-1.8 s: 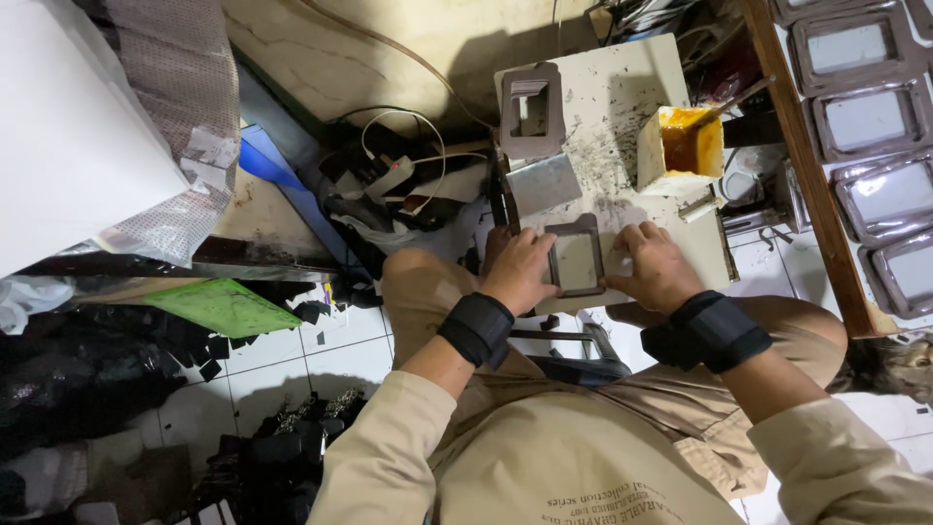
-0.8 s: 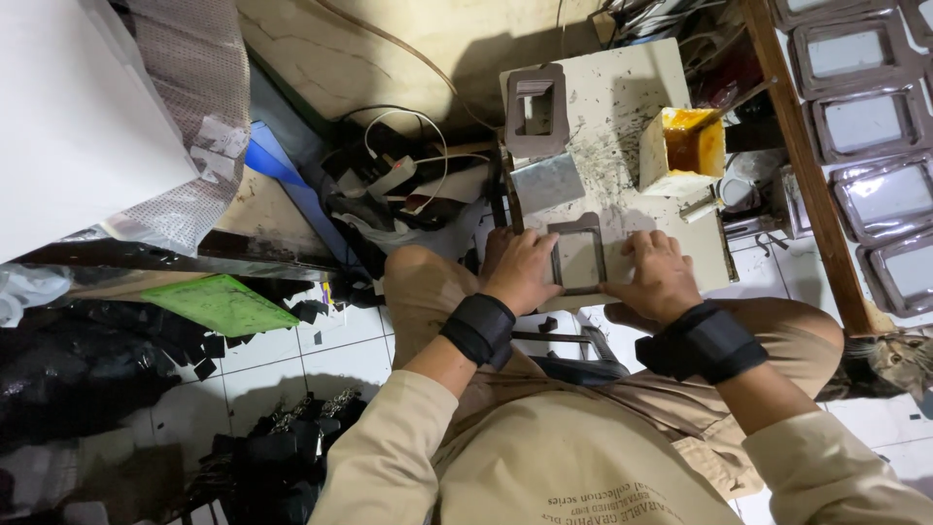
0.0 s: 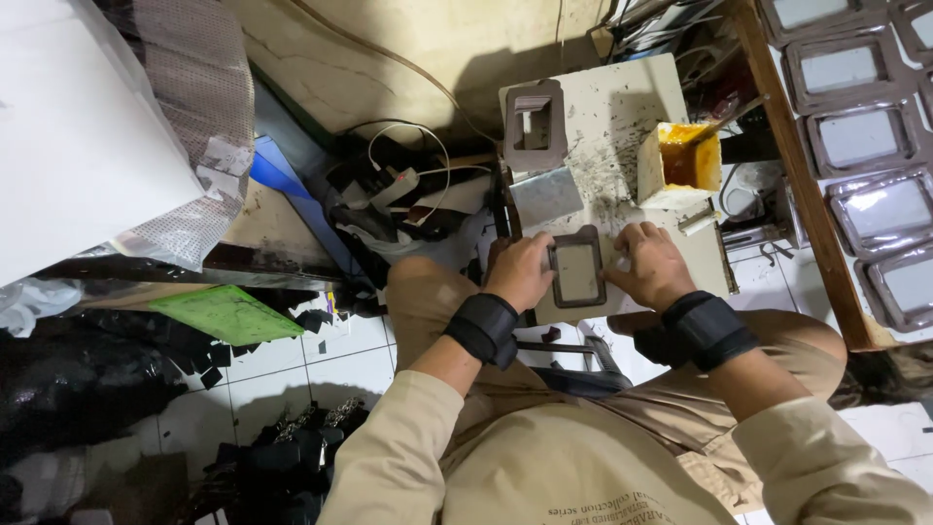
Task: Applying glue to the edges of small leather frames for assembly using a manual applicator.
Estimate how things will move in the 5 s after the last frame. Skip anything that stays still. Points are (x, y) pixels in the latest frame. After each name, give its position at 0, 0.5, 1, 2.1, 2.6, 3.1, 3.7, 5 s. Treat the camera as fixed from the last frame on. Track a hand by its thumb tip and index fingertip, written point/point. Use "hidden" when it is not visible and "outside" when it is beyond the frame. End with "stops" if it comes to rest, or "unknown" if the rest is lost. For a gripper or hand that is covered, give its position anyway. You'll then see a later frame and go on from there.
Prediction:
brown leather frame: (576, 270) (579, 270) (580, 273) (579, 273) (572, 269) (573, 266) (575, 272) (811, 254)
left hand: (550, 272)/(550, 243) (552, 263)/(542, 242) (552, 251)/(536, 239) (551, 256)/(537, 240) (553, 278)/(546, 225) (557, 300)/(546, 230) (554, 279)/(551, 241) (627, 245)/(623, 205)
right hand: (603, 276)/(622, 249) (604, 265)/(623, 242) (605, 257)/(624, 242) (597, 252)/(626, 231) (599, 281)/(621, 250) (581, 300)/(605, 267) (575, 303)/(598, 265) (806, 263)/(802, 247)

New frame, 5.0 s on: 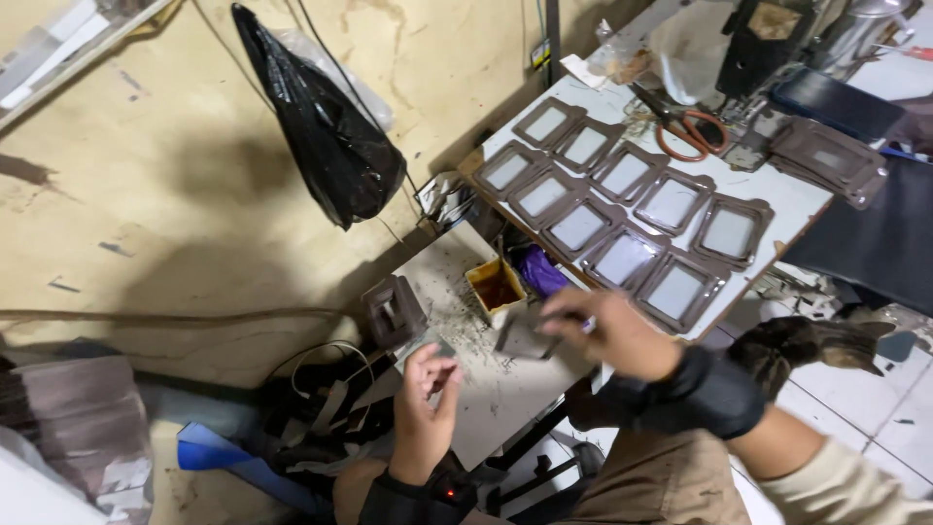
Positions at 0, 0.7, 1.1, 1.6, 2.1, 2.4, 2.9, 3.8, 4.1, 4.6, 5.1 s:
brown leather frame: (526, 334) (666, 209) (649, 201) stops
brown leather frame: hidden hidden hidden hidden hidden hidden hidden (389, 327) (468, 388) (475, 393) (475, 398)
small white glue applicator: (529, 317) (529, 317) (529, 317) (529, 317) (529, 317) (529, 317) (529, 317) hidden hidden (521, 313) (483, 296)
left hand: (457, 375)/(442, 348) (465, 377)/(458, 368) (465, 377)/(457, 368) (424, 382)/(422, 374) (419, 396)/(412, 382) (429, 381)/(417, 370) (407, 346)/(396, 333) (415, 350)/(408, 344) (491, 419)/(486, 405) (465, 402)/(453, 381) (456, 404)/(447, 380)
right hand: (550, 329)/(542, 321) (683, 179)/(688, 176) (692, 174)/(701, 167) (582, 252)/(590, 252) (501, 355)/(498, 352) (505, 358)/(505, 354) (519, 368)/(516, 360) (543, 339)/(523, 330) (543, 337)/(525, 332) (539, 323)/(527, 318) (494, 289)/(486, 282)

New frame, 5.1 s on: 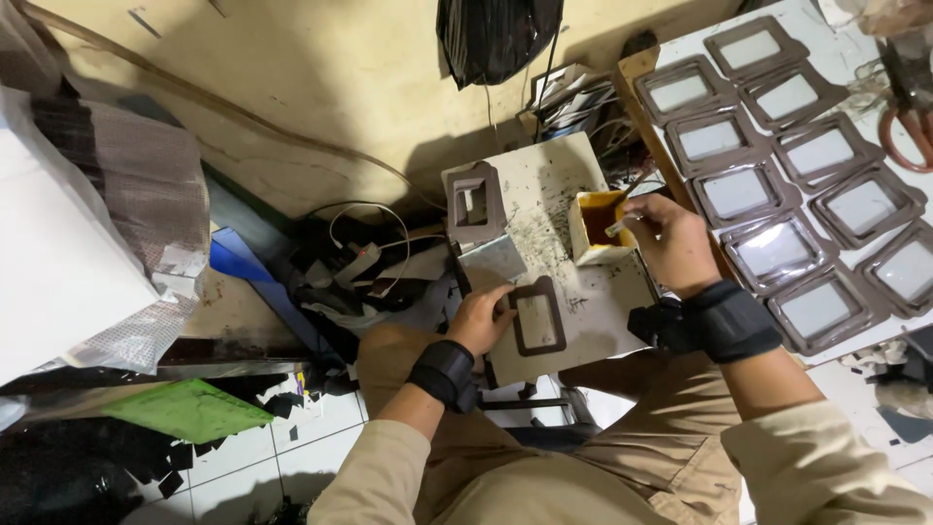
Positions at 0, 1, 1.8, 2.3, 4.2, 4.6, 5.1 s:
small white glue applicator: (620, 225) (613, 220) (653, 213) (623, 248) (570, 251) stops
left hand: (514, 313)/(514, 287) (507, 310)/(508, 289) (512, 309)/(508, 284) (585, 295)/(584, 277) (551, 275)/(550, 288) stops
right hand: (625, 222)/(622, 210) (621, 216)/(621, 207) (653, 213)/(650, 200) (627, 255)/(640, 236) unknown

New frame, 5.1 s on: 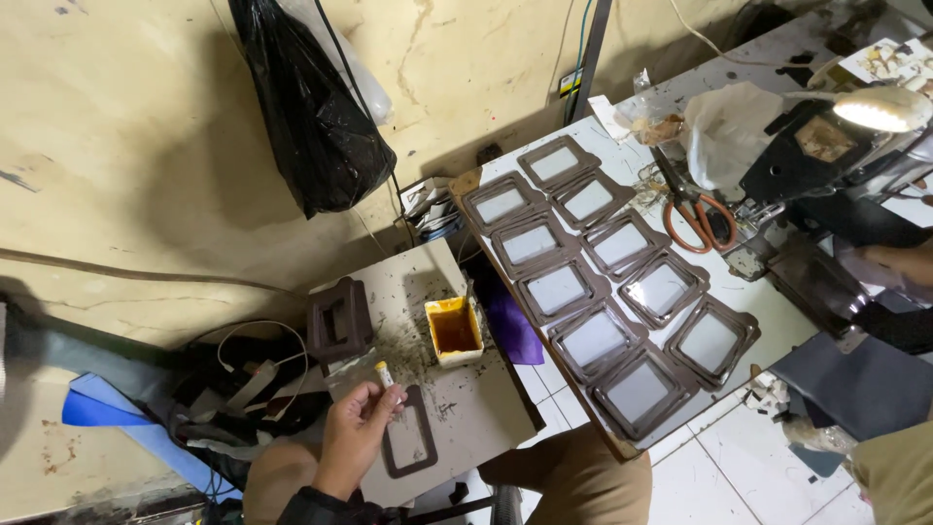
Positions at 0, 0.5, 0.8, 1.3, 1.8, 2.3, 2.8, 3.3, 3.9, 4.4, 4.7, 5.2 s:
small white glue applicator: (386, 378) (366, 385) (357, 393) (352, 401) (348, 404) (341, 391) (343, 375) (341, 373) (335, 384) (346, 390) (339, 391) (333, 394)
dark blue smartphone: (843, 261) (840, 291) (698, 298) (679, 298) (671, 303) (671, 303) (671, 303) (671, 303) (671, 303) (671, 303) (679, 297) (684, 290)
left hand: (395, 391)/(394, 406) (375, 401)/(385, 407) (366, 409)/(377, 410) (361, 418)/(370, 420) (357, 419)/(368, 423) (350, 403)/(356, 414) (352, 384)/(359, 395) (354, 378)/(357, 397) (346, 390)/(353, 404) (355, 401)/(364, 404) (348, 407)/(359, 409) (346, 409)/(357, 410)

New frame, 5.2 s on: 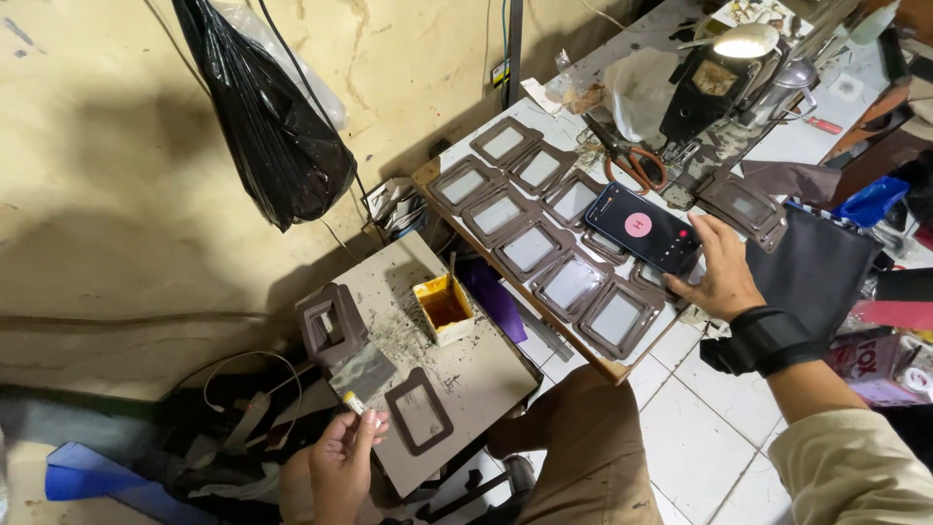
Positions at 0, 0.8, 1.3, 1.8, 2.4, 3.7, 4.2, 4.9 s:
small white glue applicator: (354, 404) (351, 409) (362, 413) (371, 393) (397, 388) stops
dark blue smartphone: (643, 229) (641, 232) (638, 233) (623, 230) (599, 224) (599, 224) (599, 224) hidden
left hand: (371, 414)/(380, 414) (368, 418)/(377, 417) (377, 422)/(385, 421) (390, 399)/(390, 403) (414, 398)/(417, 404) (413, 400)/(412, 409) stops
right hand: (669, 278)/(691, 216) (672, 277)/(675, 231) (671, 276)/(693, 214) unknown

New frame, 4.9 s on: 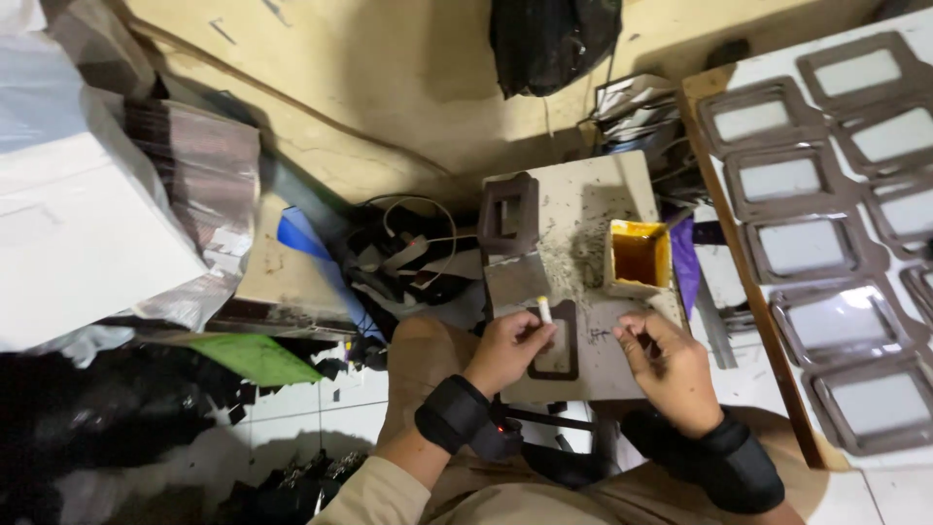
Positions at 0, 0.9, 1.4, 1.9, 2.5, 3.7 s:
small white glue applicator: (544, 311) (564, 318) (573, 318) (572, 316) (570, 315) (563, 314)
left hand: (555, 330)/(547, 337) (576, 335)/(560, 357) (582, 336)/(568, 351) (582, 336)/(565, 350) (579, 335)/(557, 352) (570, 335)/(562, 348)
right hand: (618, 333)/(623, 328) (576, 360)/(588, 344) (580, 354)/(586, 329) (579, 353)/(583, 329) (573, 356)/(584, 331) outside

